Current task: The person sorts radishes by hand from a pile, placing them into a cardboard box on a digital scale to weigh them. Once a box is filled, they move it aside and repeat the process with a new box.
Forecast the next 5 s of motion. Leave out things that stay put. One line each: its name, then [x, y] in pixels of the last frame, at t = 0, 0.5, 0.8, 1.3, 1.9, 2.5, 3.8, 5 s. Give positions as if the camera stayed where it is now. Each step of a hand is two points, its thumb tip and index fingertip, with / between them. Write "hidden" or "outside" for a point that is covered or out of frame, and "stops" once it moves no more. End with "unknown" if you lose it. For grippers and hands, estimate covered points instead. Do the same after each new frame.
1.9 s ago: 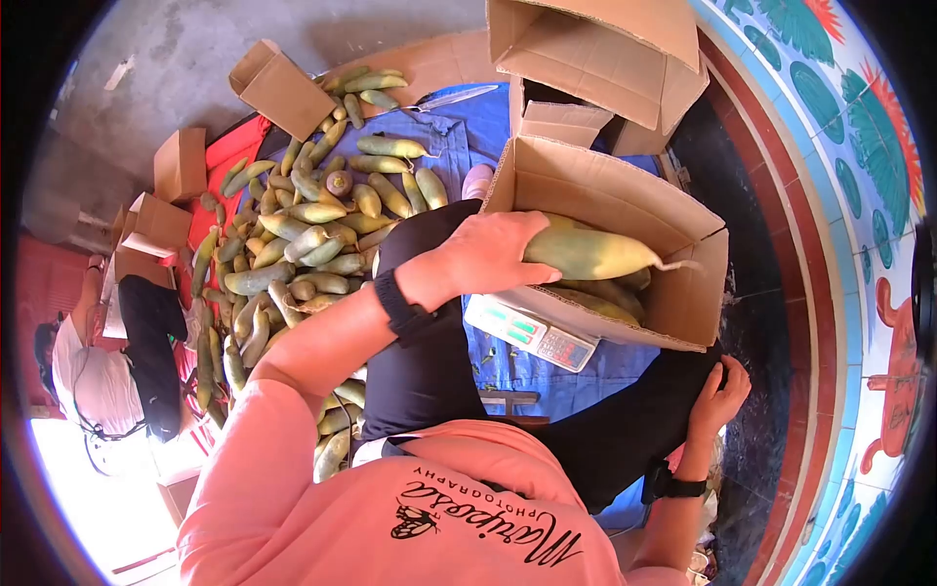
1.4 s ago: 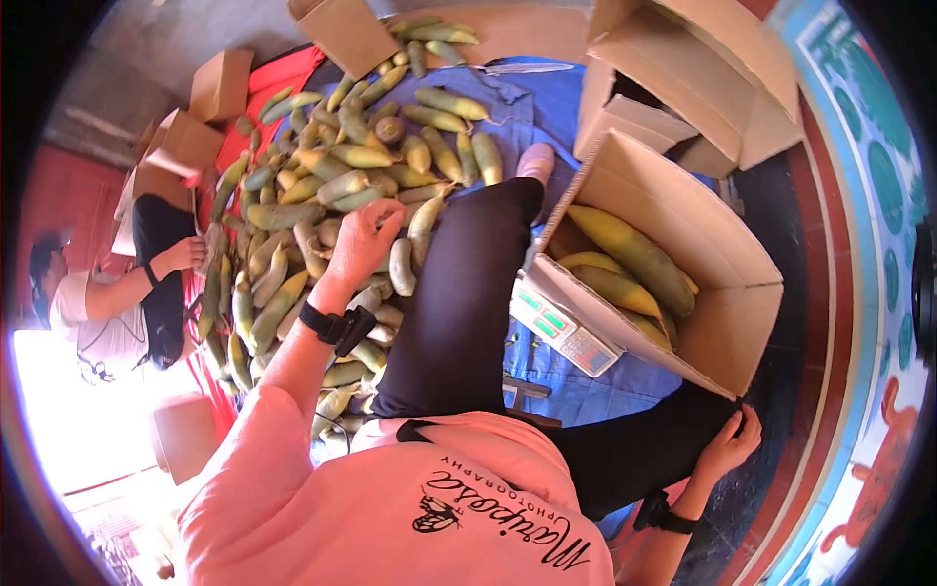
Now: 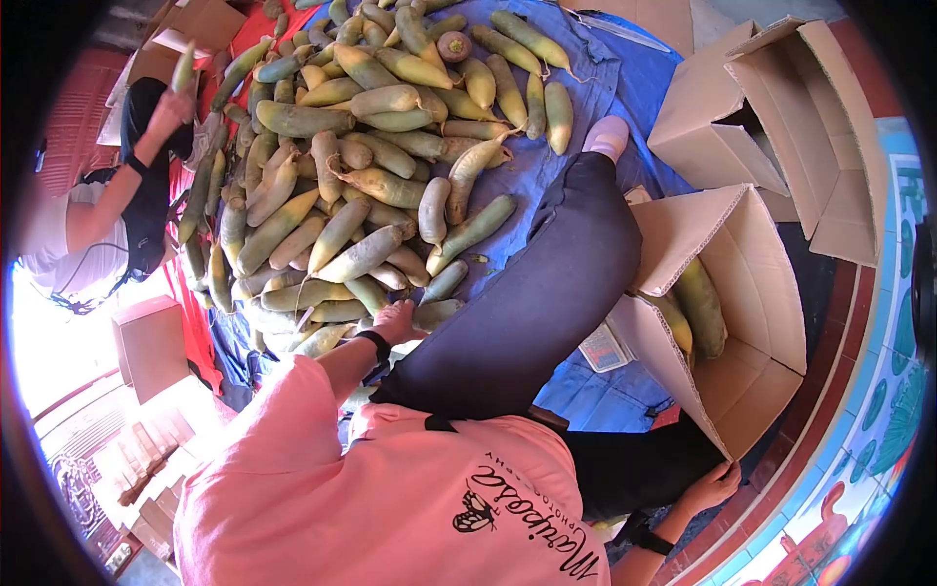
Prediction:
gray-green radish with yellow tip: [436, 314] [429, 284] [431, 182] [701, 299] [667, 323] stops
plump green radish: [445, 281] hidden hidden hidden hidden hidden [440, 296] [464, 132]
left hand: [425, 336]/[409, 311] [419, 316]/[397, 290] [421, 250]/[397, 203] [721, 345]/[778, 326] [707, 288]/[729, 269] [422, 276]/[417, 270] [426, 327]/[415, 299] [458, 211]/[445, 179]

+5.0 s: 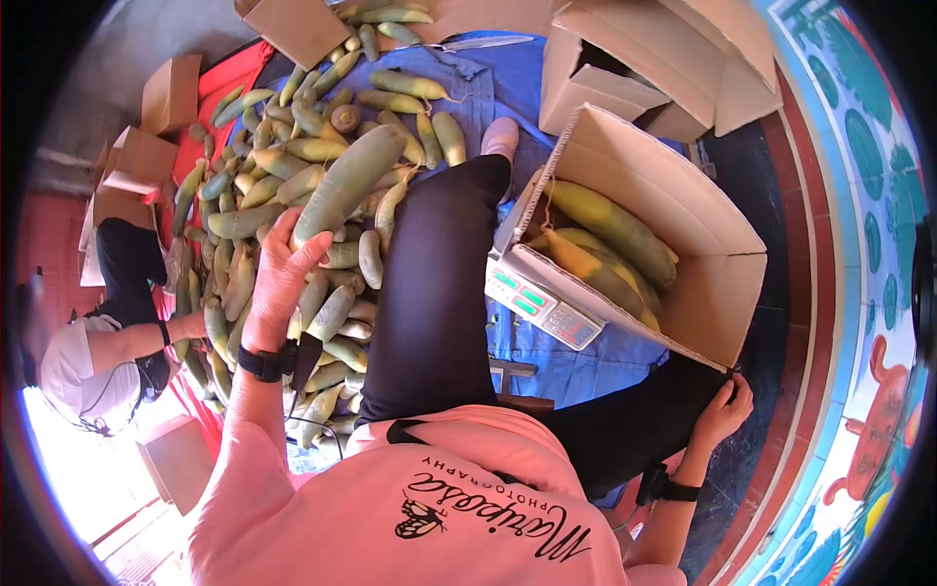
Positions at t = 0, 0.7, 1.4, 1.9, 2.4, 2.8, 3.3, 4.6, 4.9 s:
plump green radish: [348, 183] [612, 249] stops
left hand: [328, 233]/[323, 218] [616, 245]/[646, 212] [476, 246]/[471, 200] [479, 267]/[473, 212] [475, 263]/[485, 223] [471, 274]/[480, 243] [468, 302]/[479, 277] [463, 356]/[477, 329] [539, 234]/[529, 194]
right hand: [732, 384]/[737, 376] [733, 391]/[738, 383] [730, 387]/[736, 380] [727, 384]/[735, 377] [708, 428]/[727, 415] [591, 491]/[595, 490] [599, 488]/[603, 488] [647, 447]/[648, 444] [741, 390]/[734, 391]

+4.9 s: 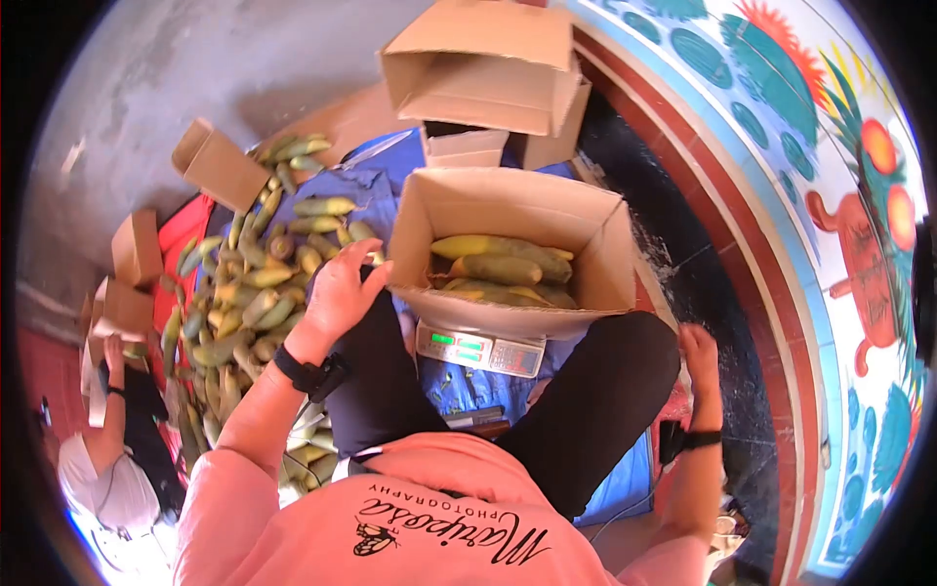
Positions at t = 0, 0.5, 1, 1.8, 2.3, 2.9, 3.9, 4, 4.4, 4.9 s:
open cardboard box of radishes: [512, 252] [506, 246] [521, 237] [693, 383] [656, 462] [690, 466] hidden hidden hidden hidden
left hand: [388, 268]/[377, 246] [406, 237]/[392, 247] [415, 216]/[404, 219] [671, 317]/[657, 311] [730, 396]/[713, 385] [405, 260]/[403, 252] [365, 293]/[362, 266] [359, 294]/[358, 266] [348, 300]/[340, 276] [341, 305]/[334, 283]
right hand: [684, 331]/[681, 336] [617, 250]/[616, 273] [640, 268]/[637, 280] [714, 458]/[716, 456] [727, 483]/[732, 482] [743, 419]/[750, 411] [583, 493]/[589, 490] [585, 495]/[590, 491] [651, 407]/[656, 410] [662, 256]/[657, 252]

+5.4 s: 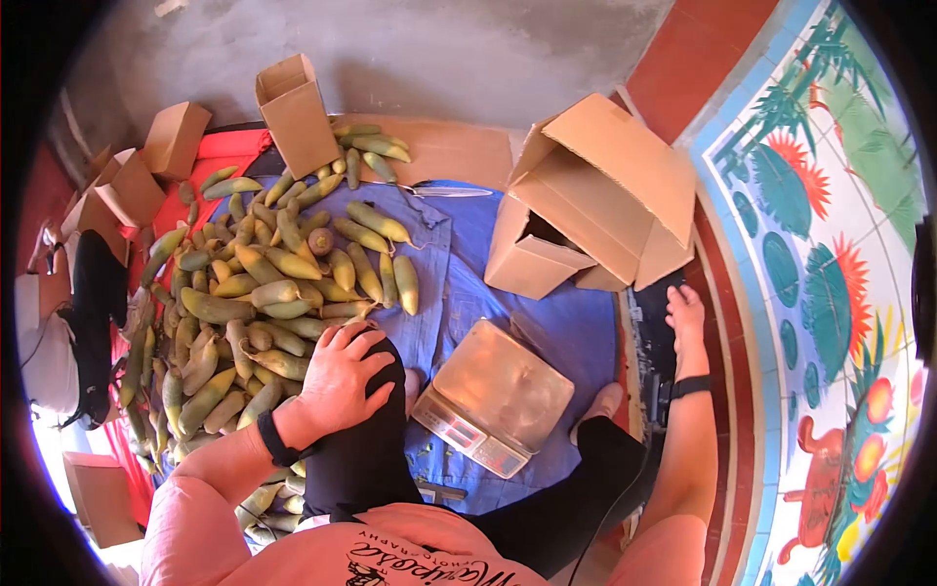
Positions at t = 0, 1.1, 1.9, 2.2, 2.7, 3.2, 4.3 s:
large open cardboard box: [608, 190] [655, 239] [547, 378] [539, 375] [554, 383] [544, 386] [537, 375]
left hand: [386, 388]/[390, 360] [364, 383]/[366, 359] [371, 381]/[373, 358] [373, 380]/[375, 358] [378, 380]/[381, 358] [382, 392]/[387, 368] [259, 429]/[236, 414]
right hand: [668, 287]/[678, 287] [810, 336]/[802, 321] [700, 424]/[688, 411] [681, 427]/[670, 415] [675, 420]/[667, 416] [654, 433]/[651, 415] [679, 452]/[680, 443]

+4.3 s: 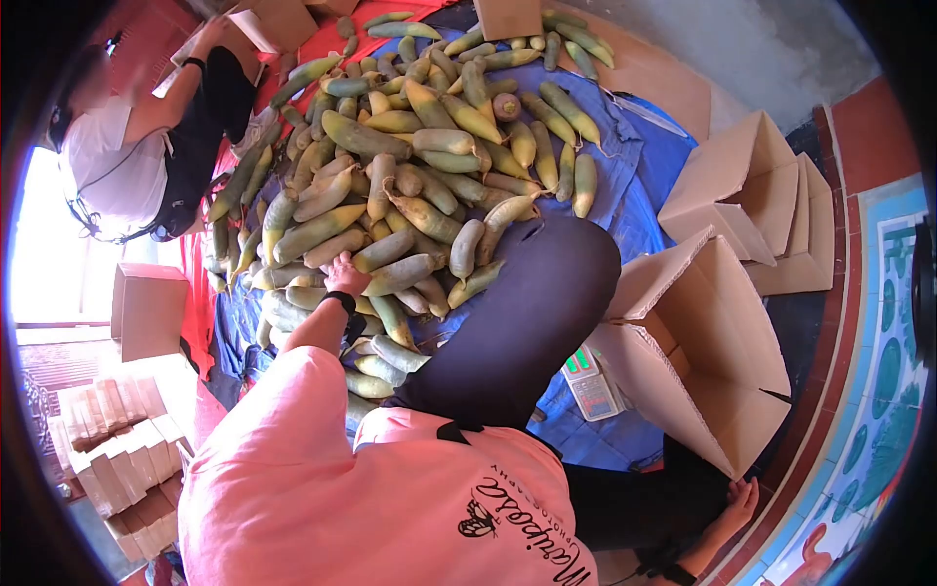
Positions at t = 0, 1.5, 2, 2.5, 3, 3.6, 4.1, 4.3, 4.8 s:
tapered green and yellow radish: hidden [640, 442] [715, 354] hidden hidden hidden hidden hidden hidden
pale gray-green radish: [401, 274] [401, 274] [401, 274] [401, 274] [401, 274] [412, 284] [562, 343] [613, 400] [752, 358]
left hand: [369, 278]/[348, 254] [606, 424]/[603, 419] [620, 381]/[660, 337] [620, 386]/[657, 339] [585, 312]/[608, 282] [411, 316]/[393, 293] [509, 330]/[555, 275] [576, 377]/[630, 344] [594, 375]/[651, 327]
right hand: [750, 486]/[753, 478] [660, 467]/[703, 428] [733, 384]/[750, 370] [691, 356]/[694, 347] [710, 380]/[705, 361] [706, 433]/[712, 412] [628, 426]/[685, 360] [624, 450]/[679, 383] [774, 404]/[786, 379]

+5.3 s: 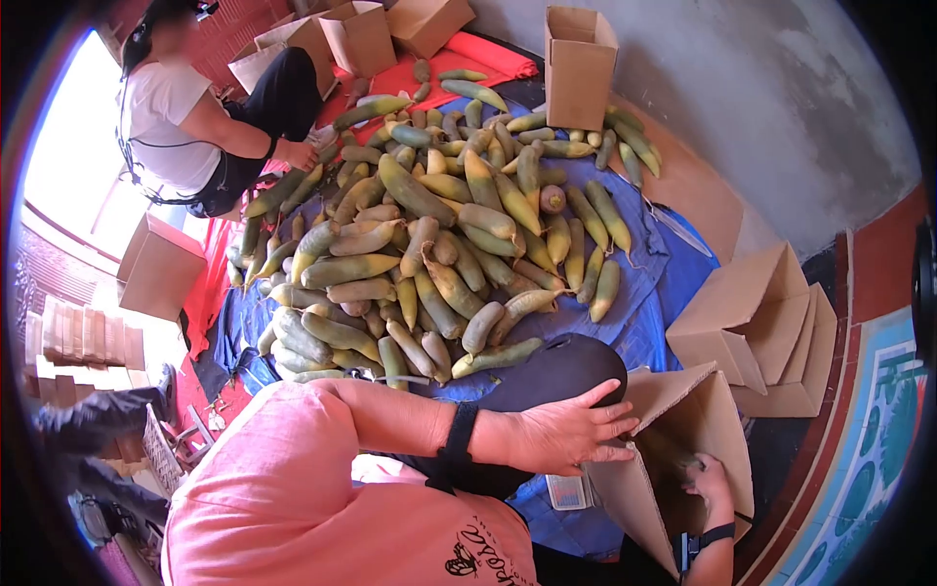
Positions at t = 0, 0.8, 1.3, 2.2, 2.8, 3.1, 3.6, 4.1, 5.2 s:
long green radish: hidden hidden hidden [416, 358] [532, 542] [680, 505] [701, 496] hidden hidden
left hand: [580, 476]/[638, 452] [468, 341]/[478, 314] [379, 407]/[385, 387] [386, 374]/[375, 348] [479, 539]/[491, 510] [491, 377]/[497, 376] [395, 356]/[387, 335] [399, 358]/[387, 336] [441, 383]/[436, 325]
right hand: [688, 470]/[695, 456] [697, 545]/[705, 531] [681, 585]/[690, 580] outside/[689, 582] [589, 562]/[608, 550] [664, 574]/[710, 553] [705, 504]/[712, 501] [710, 507]/[706, 505] [602, 551]/[647, 514]

